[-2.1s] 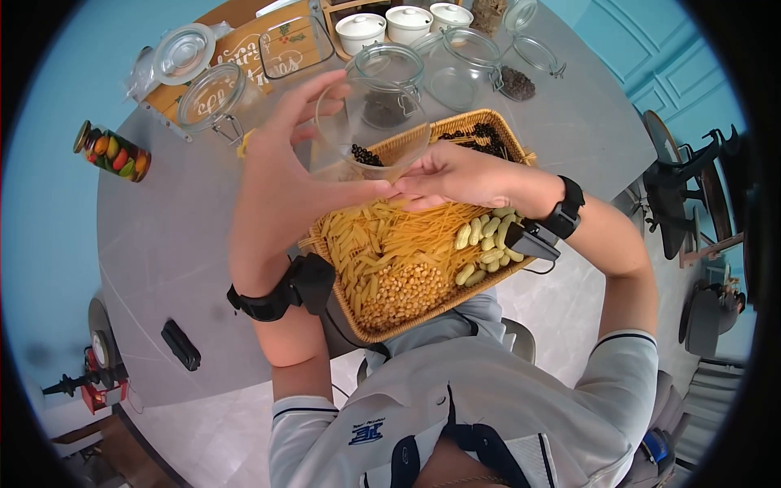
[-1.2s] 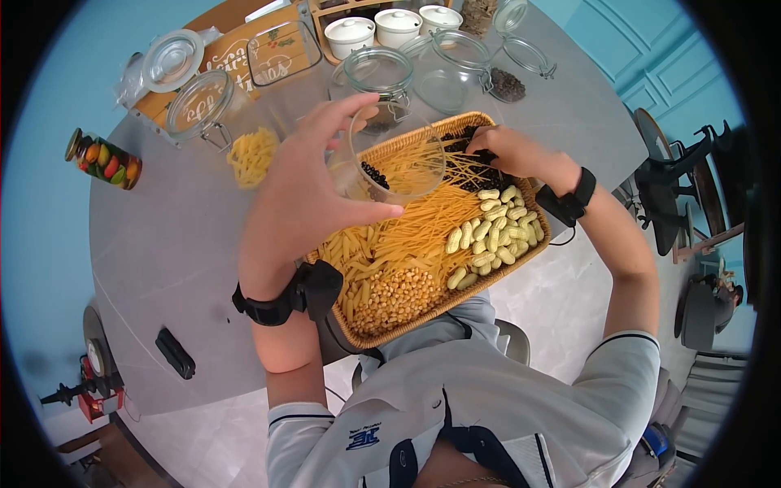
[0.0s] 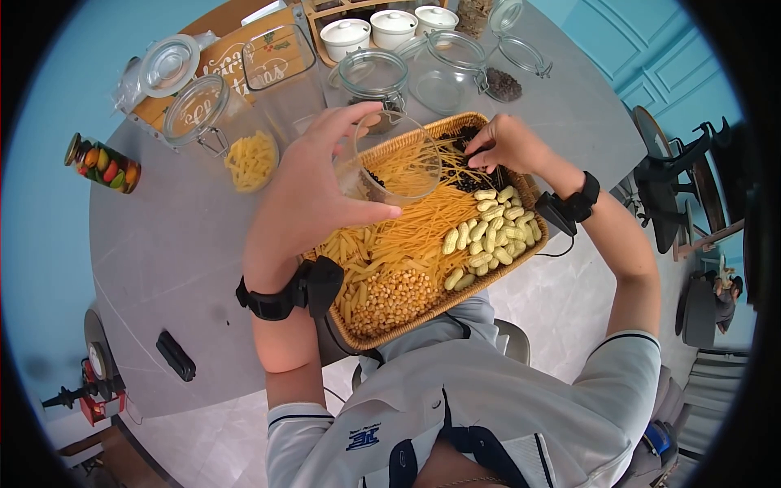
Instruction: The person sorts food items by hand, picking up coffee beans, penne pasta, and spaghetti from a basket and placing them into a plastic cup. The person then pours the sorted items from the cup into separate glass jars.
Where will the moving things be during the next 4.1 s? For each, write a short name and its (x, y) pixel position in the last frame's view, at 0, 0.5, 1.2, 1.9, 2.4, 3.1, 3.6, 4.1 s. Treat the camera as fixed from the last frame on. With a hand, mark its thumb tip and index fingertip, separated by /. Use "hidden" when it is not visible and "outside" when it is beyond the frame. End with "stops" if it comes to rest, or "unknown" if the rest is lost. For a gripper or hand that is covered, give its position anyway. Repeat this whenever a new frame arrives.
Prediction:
clear plastic cup: (388, 162) (396, 167) stops
small heap of dark beans: (375, 181) (379, 189) (386, 193) (375, 190) (373, 188) (374, 187) (378, 191) (377, 193)
pinch of dark beans: (475, 154) (454, 121) (417, 162) hidden hidden hidden hidden hidden
pinch of dark beans: hidden hidden hidden (491, 174) (488, 175) (496, 170) (482, 134) (401, 192)
left hand: (396, 213)/(379, 108) (405, 214)/(391, 115) stops
right hand: (473, 160)/(469, 153) (457, 125)/(450, 125) (433, 167)/(417, 154) (501, 185)/(481, 165) (496, 184)/(477, 166) (493, 184)/(488, 172) (476, 156)/(472, 147) (415, 194)/(394, 190)

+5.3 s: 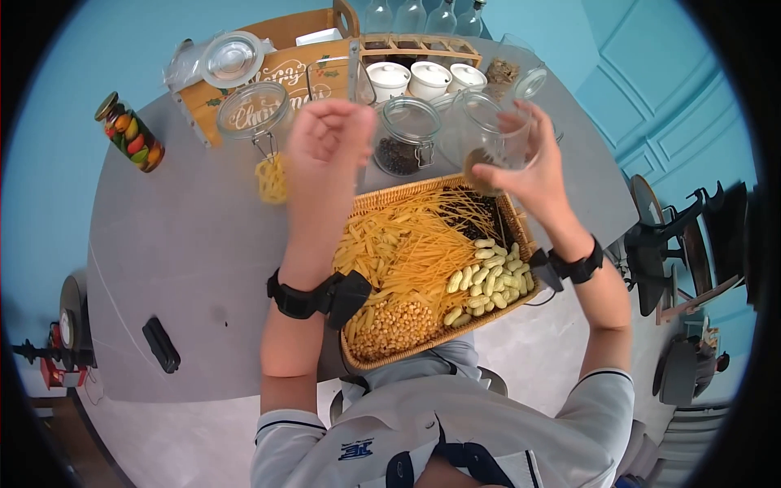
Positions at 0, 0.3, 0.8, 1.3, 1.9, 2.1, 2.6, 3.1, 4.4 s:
clear plastic cup: (493, 144) (480, 105) (451, 92) (471, 93) (401, 193) (366, 201) stops
small heap of dark beans: (480, 163) (498, 114) (451, 105) hidden hidden hidden hidden hidden hidden
bunch of dry spaghetti: (433, 254) (433, 254) (433, 254) (433, 254) (433, 254) (433, 254) (425, 248) (430, 244) (447, 231)
left hand: (369, 117)/(359, 116) (269, 105)/(289, 177) (277, 105)/(281, 179) (318, 107)/(339, 137) (435, 229)/(375, 136) (392, 243)/(348, 145) (383, 253)/(358, 155) stops
right hand: (475, 170)/(513, 100) (483, 129)/(477, 63) (481, 99)/(437, 65) (476, 102)/(451, 53) (426, 252)/(429, 156) (448, 272)/(438, 214) (430, 269)/(421, 232) (433, 271)/(428, 240) (445, 246)/(463, 231)

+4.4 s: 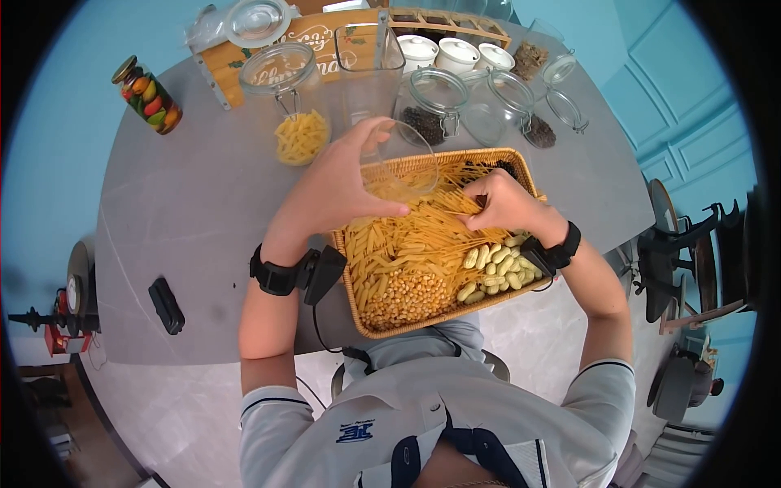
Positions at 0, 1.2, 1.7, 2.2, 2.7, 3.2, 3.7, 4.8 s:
clear plastic cup: (392, 165) (410, 168) (419, 173) (430, 182) (429, 186) (427, 177) (431, 178) (432, 184)
bunch of dry spaghetti: (467, 205) (501, 172) (513, 154) (532, 101) (494, 92) (441, 143) (444, 163) (442, 172)
left hand: (405, 211)/(388, 120) (420, 214)/(408, 124) (427, 219)/(416, 129) (434, 226)/(429, 139) (446, 222)/(432, 133) (439, 220)/(422, 131) (445, 224)/(434, 131) (444, 223)/(438, 132)
right hand: (465, 219)/(484, 206) (487, 170)/(493, 168) (498, 146)/(501, 147) (514, 79)/(513, 78) (477, 70)/(478, 67) (422, 141)/(431, 126) (430, 158)/(432, 137) (474, 108)/(479, 99)

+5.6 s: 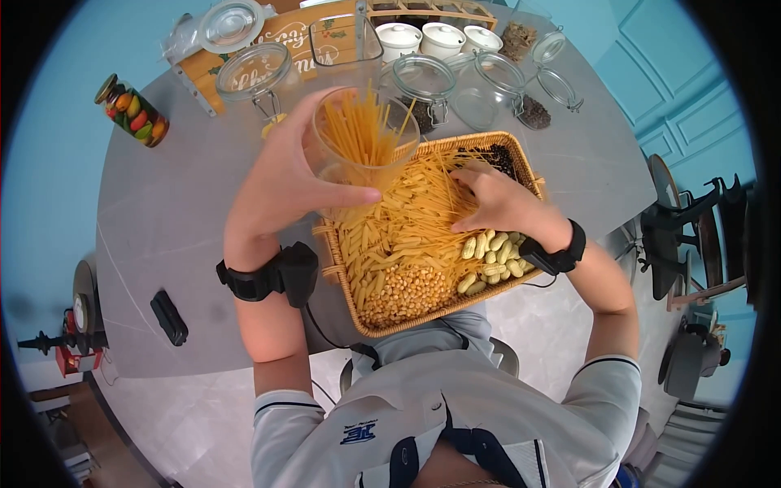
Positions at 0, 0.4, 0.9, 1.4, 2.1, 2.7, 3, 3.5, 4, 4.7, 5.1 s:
clear plastic cup: (362, 149) (364, 150) (368, 154) (371, 155) (372, 156) (373, 158) (377, 159) (386, 169) (400, 180) (400, 178) (408, 178)
bunch of dry spaghetti: (365, 134) (364, 136) (365, 141) (369, 142) (371, 143) (372, 145) (377, 145) (389, 152) (403, 164) (405, 159) (409, 160)
bunch of dry spaghetti: (445, 207) (445, 207) (445, 207) (452, 206) (470, 189) (491, 158) (504, 137) (525, 85) (473, 58) (481, 124) (454, 128)
left hand: (380, 193)/(353, 94) (380, 197)/(355, 95) (383, 202)/(363, 99) (382, 205)/(366, 103) (383, 207)/(369, 104) (379, 203)/(367, 106) (383, 203)/(373, 110) (397, 209)/(386, 117) (415, 224)/(411, 129) (418, 221)/(409, 126) (421, 228)/(413, 125)
right hand: (458, 226)/(456, 178) (456, 224)/(451, 179) (457, 228)/(450, 194) (452, 234)/(464, 206) (455, 201)/(462, 188) (458, 163)/(467, 159) (473, 127)/(476, 127) (521, 34)/(515, 39) (480, 6)/(467, 10) (475, 81)/(474, 86) (423, 116)/(433, 116)

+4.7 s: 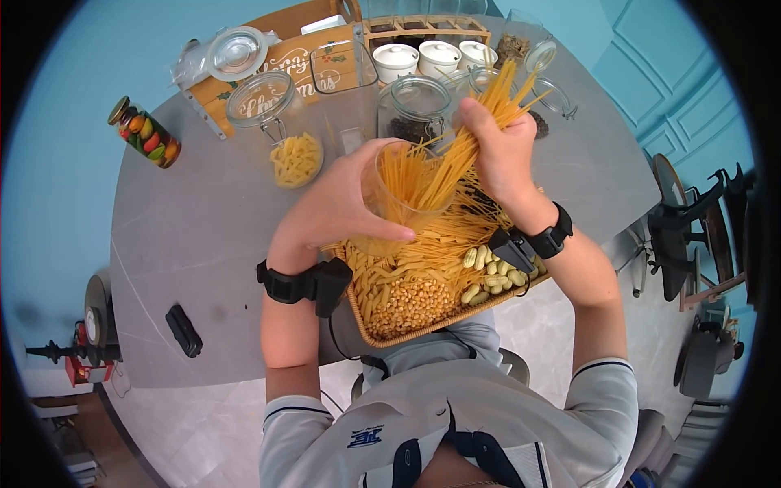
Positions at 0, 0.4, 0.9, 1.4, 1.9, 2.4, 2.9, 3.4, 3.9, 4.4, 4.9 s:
clear plastic cup: (398, 195) (405, 196) (408, 196) (412, 197) (401, 192) (398, 193) (398, 191) (381, 181) stops
bunch of dry spaghetti: (402, 178) (405, 178) (408, 181) (414, 180) (402, 174) (398, 177) (394, 179) (382, 164) stops
bunch of dry spaghetti: (470, 140) (443, 146) (437, 175) (440, 183) (427, 178) (420, 183) (412, 185) (402, 165) stops
left hand: (414, 235)/(404, 147) (418, 241)/(408, 146) (418, 243)/(414, 151) (421, 247)/(419, 153) (414, 233)/(404, 147) (410, 236)/(400, 150) (412, 232)/(405, 149) (396, 220)/(381, 136) (390, 220)/(376, 136) stops
right hand: (462, 101)/(462, 105) (415, 137)/(424, 136) (474, 109)/(445, 126) (520, 81)/(483, 82) (476, 116)/(471, 48) (471, 186)/(447, 162) (429, 178)/(420, 166) (469, 188)/(461, 173) (456, 235)/(447, 203) (450, 244)/(449, 213) (449, 241)/(458, 222)

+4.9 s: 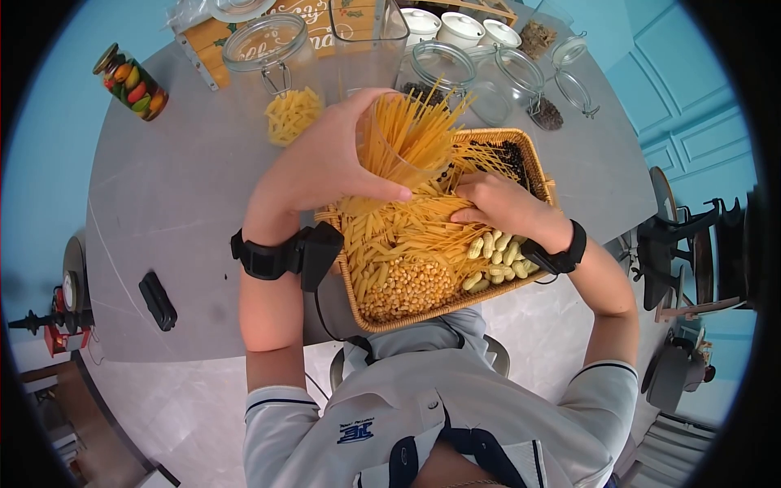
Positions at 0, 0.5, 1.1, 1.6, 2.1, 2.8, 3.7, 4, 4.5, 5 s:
clear plastic cup: (394, 148) (394, 146) (395, 146) (412, 159) (422, 167) (427, 162) (429, 155) stops
bunch of dry spaghetti: (398, 128) (397, 130) (398, 130) (414, 143) (416, 150) (426, 127) (433, 127) stops
bunch of dry spaghetti: (422, 131) (420, 133) (421, 133) (437, 149) (434, 159) (441, 140) (447, 135) stops
bunch of dry spaghetti: (451, 205) (474, 190) (519, 149) (550, 98) (500, 94) (489, 126) (466, 141) (466, 136) (471, 142) (471, 143)
left hand: (409, 196)/(396, 99) (409, 193)/(395, 99) (408, 193)/(397, 98) (423, 205)/(414, 107) (440, 212)/(432, 112) (436, 211)/(429, 108) (442, 204)/(425, 103) (441, 200)/(426, 102) (445, 203)/(429, 100) (450, 206)/(431, 101)
right hand: (457, 222)/(467, 203) (466, 197)/(489, 189) (499, 129)/(515, 129) (585, 19)/(572, 27) (547, 23)/(535, 28) (480, 76)/(480, 73) (550, 54)/(512, 42) (543, 45)/(516, 31) (535, 48)/(511, 42) (536, 58)/(509, 45)

